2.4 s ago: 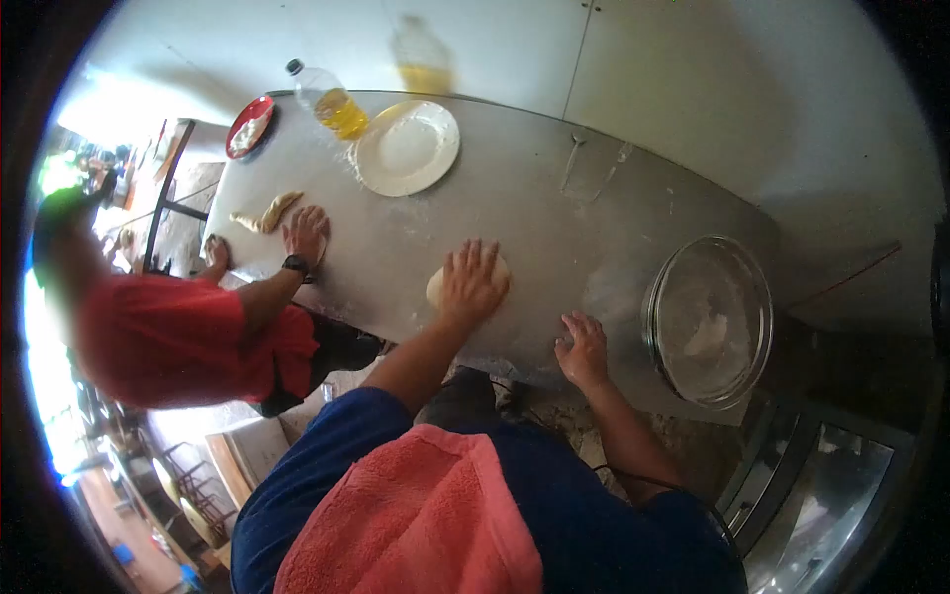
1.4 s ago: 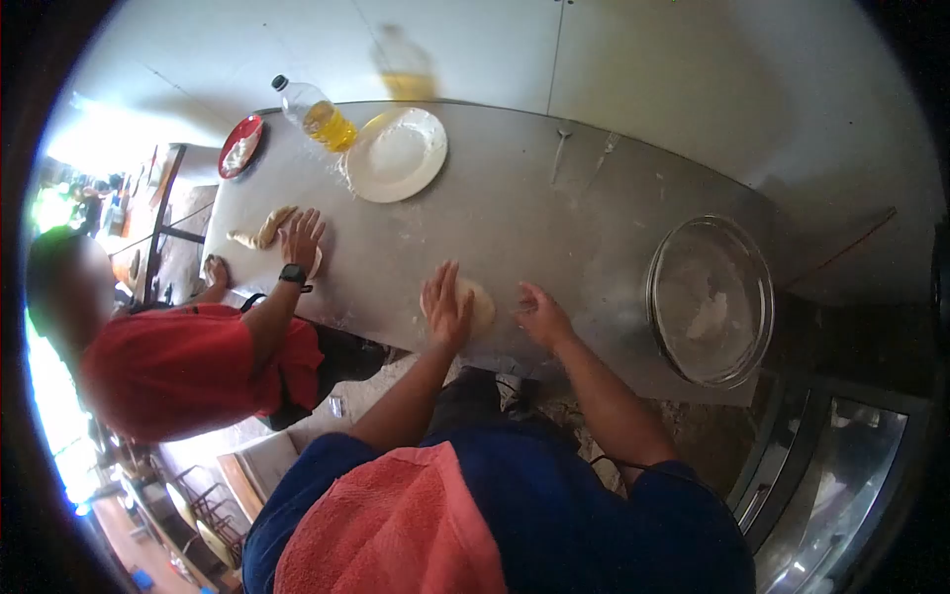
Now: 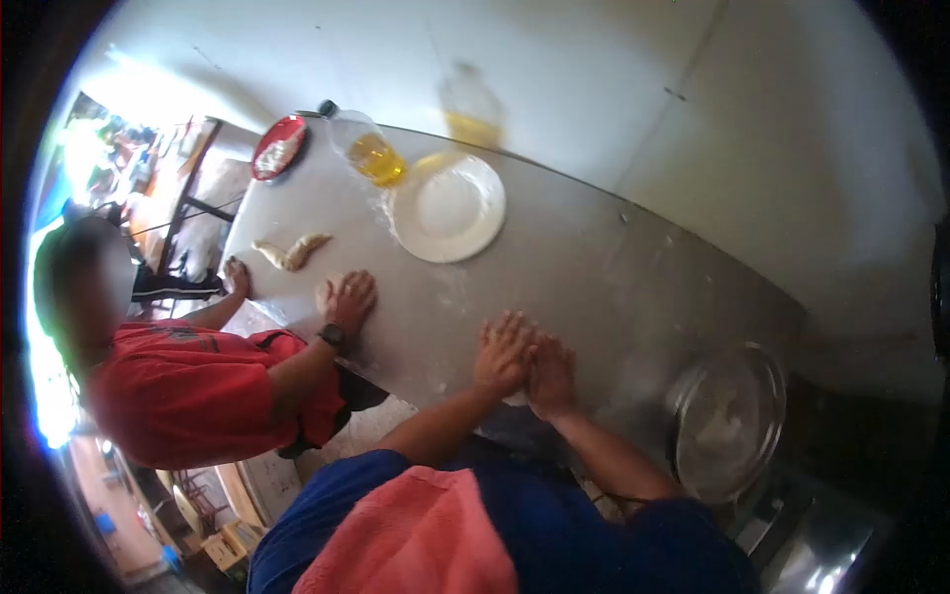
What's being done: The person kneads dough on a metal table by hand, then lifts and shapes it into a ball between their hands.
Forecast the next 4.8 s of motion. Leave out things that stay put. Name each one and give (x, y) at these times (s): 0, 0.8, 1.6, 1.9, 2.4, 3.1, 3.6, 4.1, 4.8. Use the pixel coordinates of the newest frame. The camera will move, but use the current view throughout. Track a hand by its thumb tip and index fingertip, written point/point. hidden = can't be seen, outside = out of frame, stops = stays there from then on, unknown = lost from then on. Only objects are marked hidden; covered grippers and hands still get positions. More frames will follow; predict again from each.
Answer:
large lump of dough: (522, 374) (530, 349) (526, 367) (538, 331) (545, 351) (551, 322) (536, 348) (559, 315) (547, 379)
left hand: (532, 347)/(530, 325) (538, 316)/(530, 297) (567, 357)/(556, 335) (571, 287)/(564, 267) (556, 367)/(558, 336) (587, 274)/(575, 246) (565, 373)/(554, 353) (595, 247)/(589, 228) (538, 390)/(529, 357)
right hand: (528, 371)/(536, 340) (531, 385)/(553, 349) (536, 424)/(551, 383) (534, 418)/(551, 376) (536, 420)/(546, 381) (531, 417)/(544, 377) (530, 419)/(535, 384) (530, 420)/(539, 384) (574, 388)/(599, 366)

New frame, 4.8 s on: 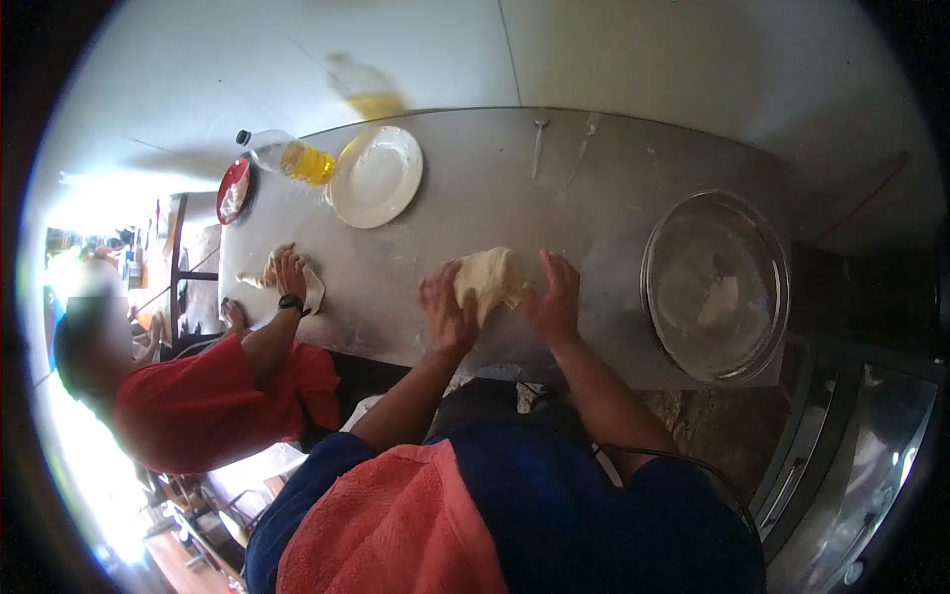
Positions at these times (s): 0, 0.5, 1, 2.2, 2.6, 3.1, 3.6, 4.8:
large lump of dough: (488, 282) (473, 297) (417, 324) (471, 391) (443, 362) (418, 287) (429, 327) (464, 365)
left hand: (479, 293)/(460, 264) (454, 267)/(469, 268) (379, 297)/(426, 273) (394, 361)/(418, 330) (360, 324)/(420, 312) (333, 287)/(388, 257) (385, 273)/(409, 260) (413, 338)/(434, 311)
right hand: (524, 285)/(542, 255) (471, 279)/(488, 256) (424, 331)/(412, 290) (464, 380)/(458, 331) (445, 280)/(421, 291) (443, 274)/(440, 242) (416, 303)/(417, 273) (456, 347)/(464, 319)

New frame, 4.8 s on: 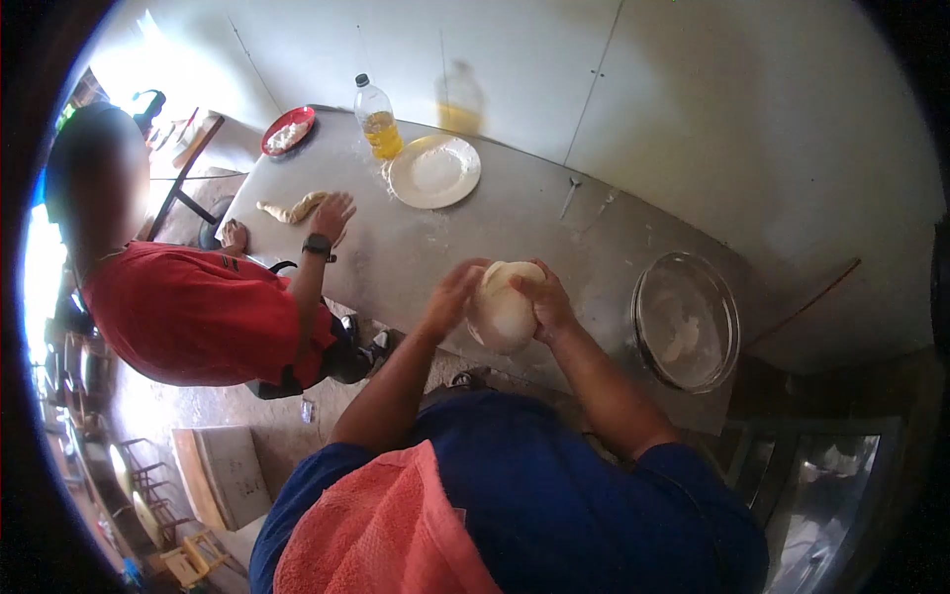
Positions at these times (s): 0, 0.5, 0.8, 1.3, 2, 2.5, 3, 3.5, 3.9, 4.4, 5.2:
large lump of dough: (505, 306) (470, 270) (471, 266) (484, 285) (476, 294) (470, 317) (481, 304) (496, 302) (471, 276) (483, 264) (488, 258)
left hand: (474, 270)/(487, 264) (434, 231)/(475, 243) (425, 228)/(465, 243) (459, 249)/(486, 254) (445, 259)/(465, 255) (439, 262)/(471, 268) (443, 271)/(489, 272) (456, 294)/(474, 295) (416, 297)/(405, 288) (462, 273)/(455, 258) (497, 238)/(494, 220)
right hand: (516, 279)/(518, 269) (542, 232)/(528, 237) (501, 246)/(475, 247) (507, 260)/(474, 260) (514, 255)/(475, 259) (476, 269)/(456, 259) (529, 240)/(482, 250) (520, 276)/(506, 264) (489, 239)/(486, 235) (502, 236)/(511, 210) (499, 240)/(507, 219)

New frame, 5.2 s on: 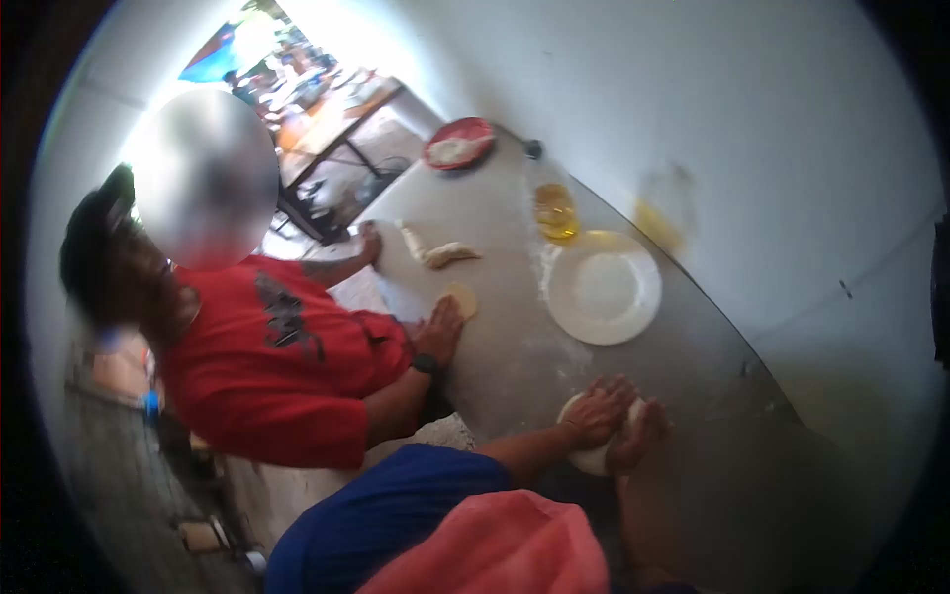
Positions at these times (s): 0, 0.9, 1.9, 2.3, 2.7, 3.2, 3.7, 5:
left hand: (623, 419)/(634, 392) (495, 522)/(493, 510) unknown
right hand: (624, 422)/(647, 400) (646, 474)/(689, 435) outside outside outside outside (544, 593)/(552, 580) outside

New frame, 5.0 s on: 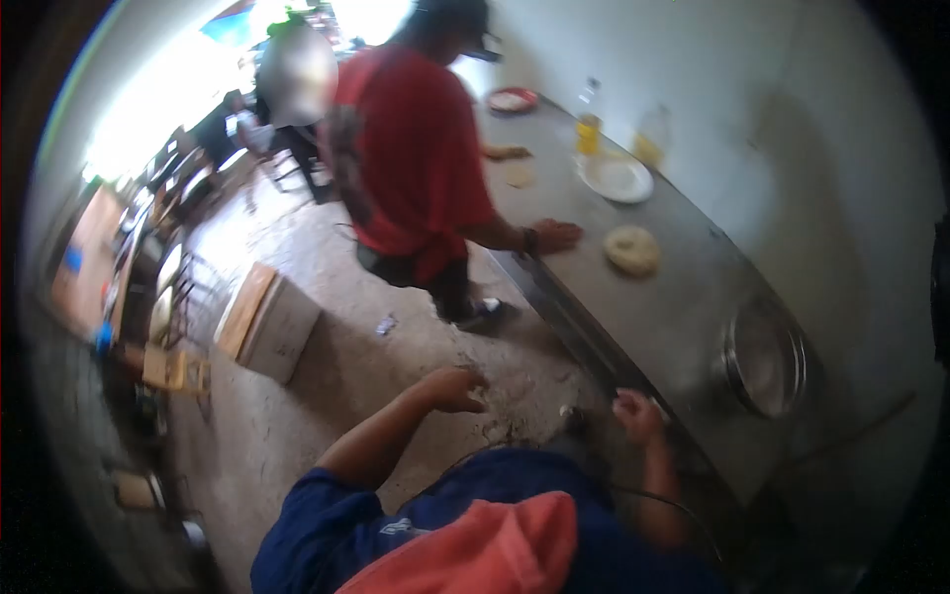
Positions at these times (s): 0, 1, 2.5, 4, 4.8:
large lump of dough: (632, 249) (632, 249) (666, 178) (639, 247) (640, 251)
left hand: (483, 412)/(488, 389) (585, 317)/(582, 311) (653, 187)/(650, 167) (662, 233)/(663, 223) (652, 242)/(648, 238)
right hand: (616, 408)/(621, 392) (667, 276)/(670, 272) (677, 189)/(691, 169) (637, 270)/(648, 267) (639, 251)/(646, 258)

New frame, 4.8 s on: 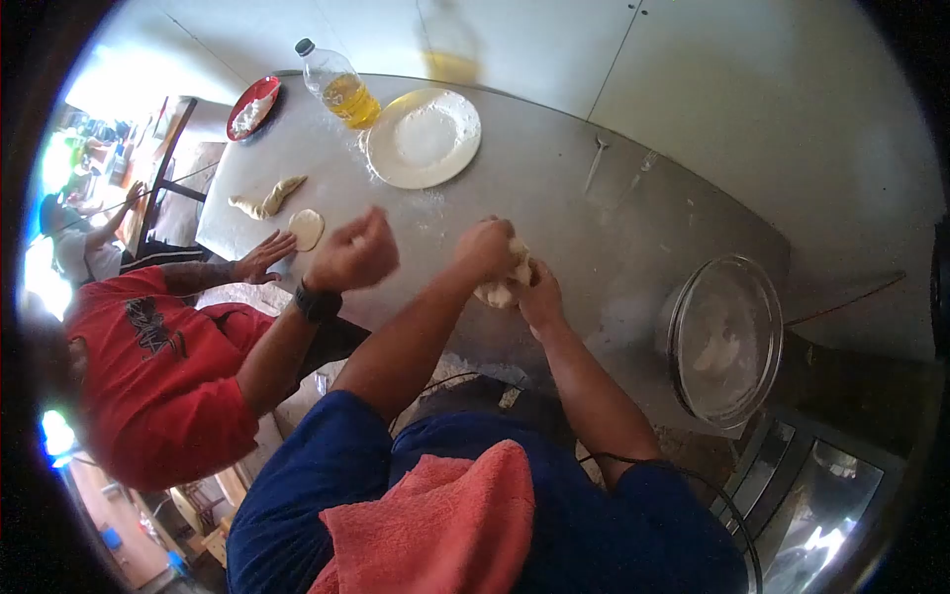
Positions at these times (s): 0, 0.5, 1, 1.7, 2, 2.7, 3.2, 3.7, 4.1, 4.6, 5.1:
left hand: (516, 252)/(507, 238) (520, 344)/(526, 329) (466, 322)/(470, 291) (507, 220)/(501, 199) (476, 229)/(467, 213) (520, 210)/(505, 213) (499, 153)/(506, 173) (511, 298)/(520, 272) (532, 246)/(521, 245) (534, 205)/(522, 209) (514, 206)/(504, 203)
right hand: (502, 277)/(517, 265) (544, 272)/(555, 246) (532, 275)/(541, 247) (501, 332)/(511, 299) (524, 317)/(538, 280) (508, 329)/(516, 294) (520, 315)/(524, 285) (518, 323)/(528, 288) stops

